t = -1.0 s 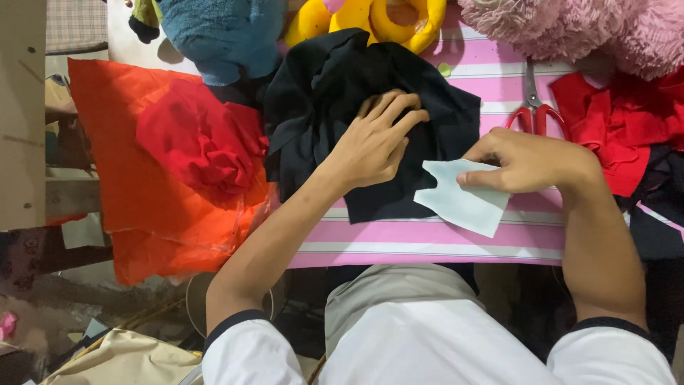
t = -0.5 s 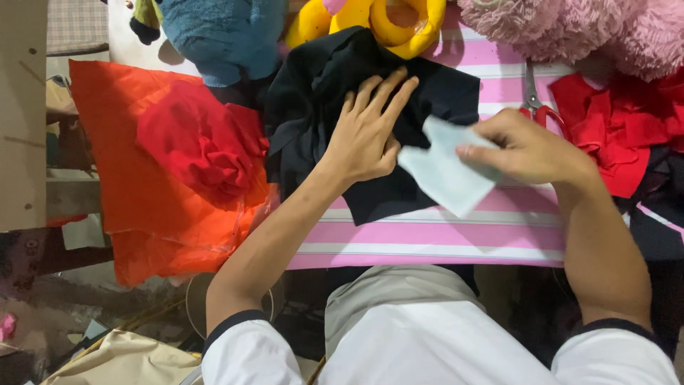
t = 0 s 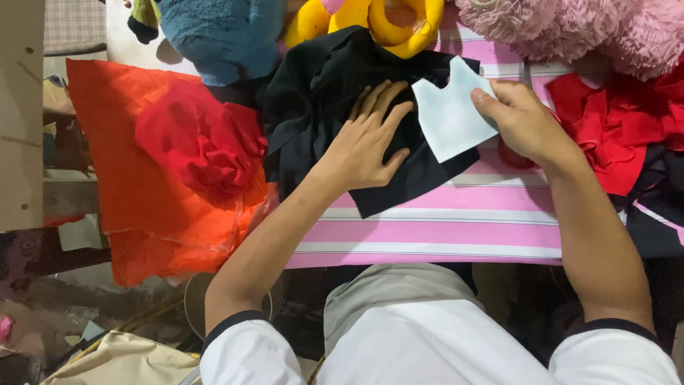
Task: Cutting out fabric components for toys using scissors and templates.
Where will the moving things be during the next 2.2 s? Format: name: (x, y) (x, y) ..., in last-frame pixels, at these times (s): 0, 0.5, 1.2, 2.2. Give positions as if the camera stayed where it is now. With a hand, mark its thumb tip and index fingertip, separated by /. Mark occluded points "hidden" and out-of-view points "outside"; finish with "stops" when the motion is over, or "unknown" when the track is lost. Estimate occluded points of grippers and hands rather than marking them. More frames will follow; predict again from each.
pale blue paper template: (454, 112) (475, 88) (459, 92) (442, 147)
left hand: (407, 150)/(411, 104) (395, 176)/(417, 121) (430, 215)/(462, 198) (422, 155)/(431, 104)
right hand: (474, 92)/(466, 113) (500, 67)/(482, 67) (481, 74)/(469, 76) (459, 141)/(455, 100)

